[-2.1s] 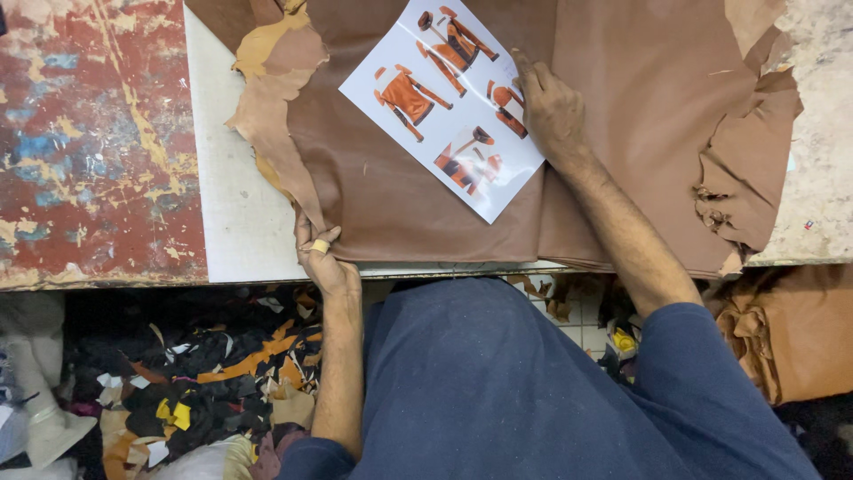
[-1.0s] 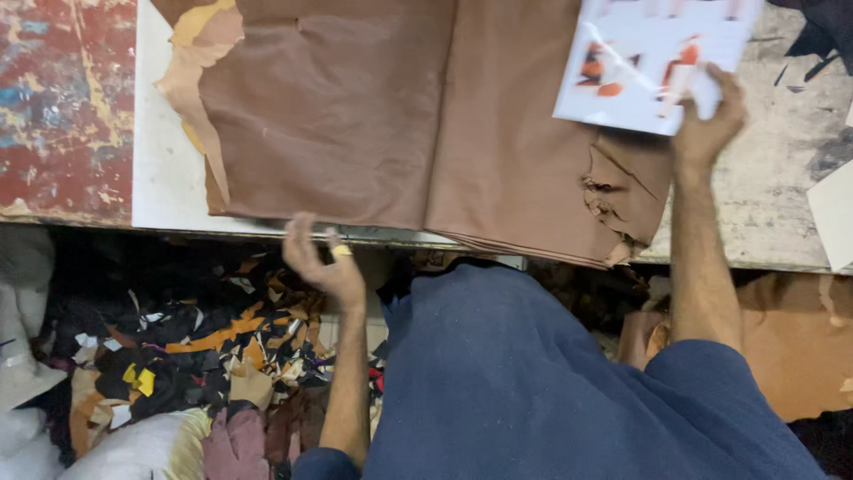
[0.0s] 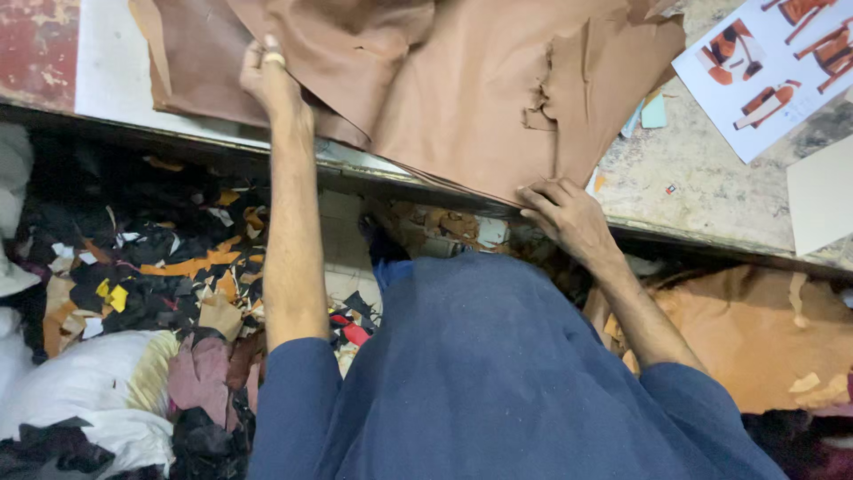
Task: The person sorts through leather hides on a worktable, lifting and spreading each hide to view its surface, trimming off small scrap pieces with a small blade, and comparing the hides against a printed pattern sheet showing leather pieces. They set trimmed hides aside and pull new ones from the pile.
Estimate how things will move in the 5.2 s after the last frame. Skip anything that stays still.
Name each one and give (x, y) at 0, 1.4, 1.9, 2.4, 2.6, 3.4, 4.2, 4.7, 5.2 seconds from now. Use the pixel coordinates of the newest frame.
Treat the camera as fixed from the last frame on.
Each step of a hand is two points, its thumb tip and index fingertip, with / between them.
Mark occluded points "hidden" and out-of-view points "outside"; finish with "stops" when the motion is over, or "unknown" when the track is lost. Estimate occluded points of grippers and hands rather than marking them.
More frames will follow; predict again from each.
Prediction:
stack of brown leather hides: (373, 80) (306, 55) (275, 55) (288, 55) (289, 54) (227, 65) (206, 47) (199, 31) (267, 4)
single brown leather hide: hidden (524, 93) (524, 93) (524, 93) (524, 93) outside (370, 4) outside (527, 74)
left hand: (268, 32)/(276, 24) (318, 74)/(250, 86) (373, 31)/(388, 17) (249, 40)/(279, 20) (245, 53)/(278, 28) (230, 108)/(248, 83) (275, 98)/(263, 87) (244, 78)/(264, 79) (394, 115)/(380, 48)
right hand: (530, 210)/(528, 191) (548, 205)/(522, 187) (494, 74)/(474, 49) (581, 229)/(555, 201) (578, 226)/(553, 203) (300, 25)/outside (372, 239)/(346, 238) (330, 181)/(329, 90) (524, 161)/(559, 150)

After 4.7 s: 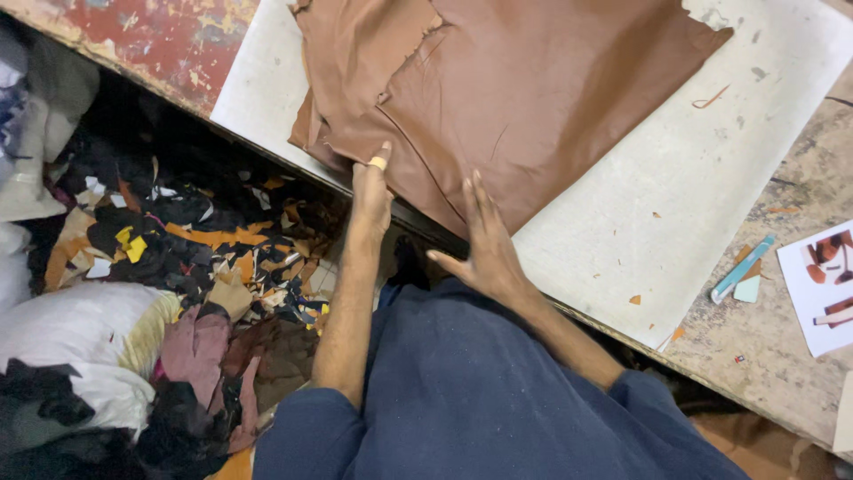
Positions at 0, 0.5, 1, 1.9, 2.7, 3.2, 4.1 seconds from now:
stack of brown leather hides: (360, 87) (447, 101) (412, 82) (330, 36) (338, 28) (321, 11) (236, 17)
single brown leather hide: (533, 93) (628, 200) (588, 175) (554, 135) (566, 144) (559, 163) (540, 148)
left hand: (386, 139)/(399, 141) (520, 222)/(533, 168) (486, 126)/(479, 94) (300, 56)/(305, 53) (296, 56)/(300, 39) (248, 12)/outside (125, 33)/(109, 18)
right hand: (437, 256)/(472, 186) (612, 287)/(642, 283) (596, 284)/(594, 274) (420, 247)/(446, 199) (491, 241)/(491, 225) (557, 283)/(564, 259) (579, 302)/(585, 275)

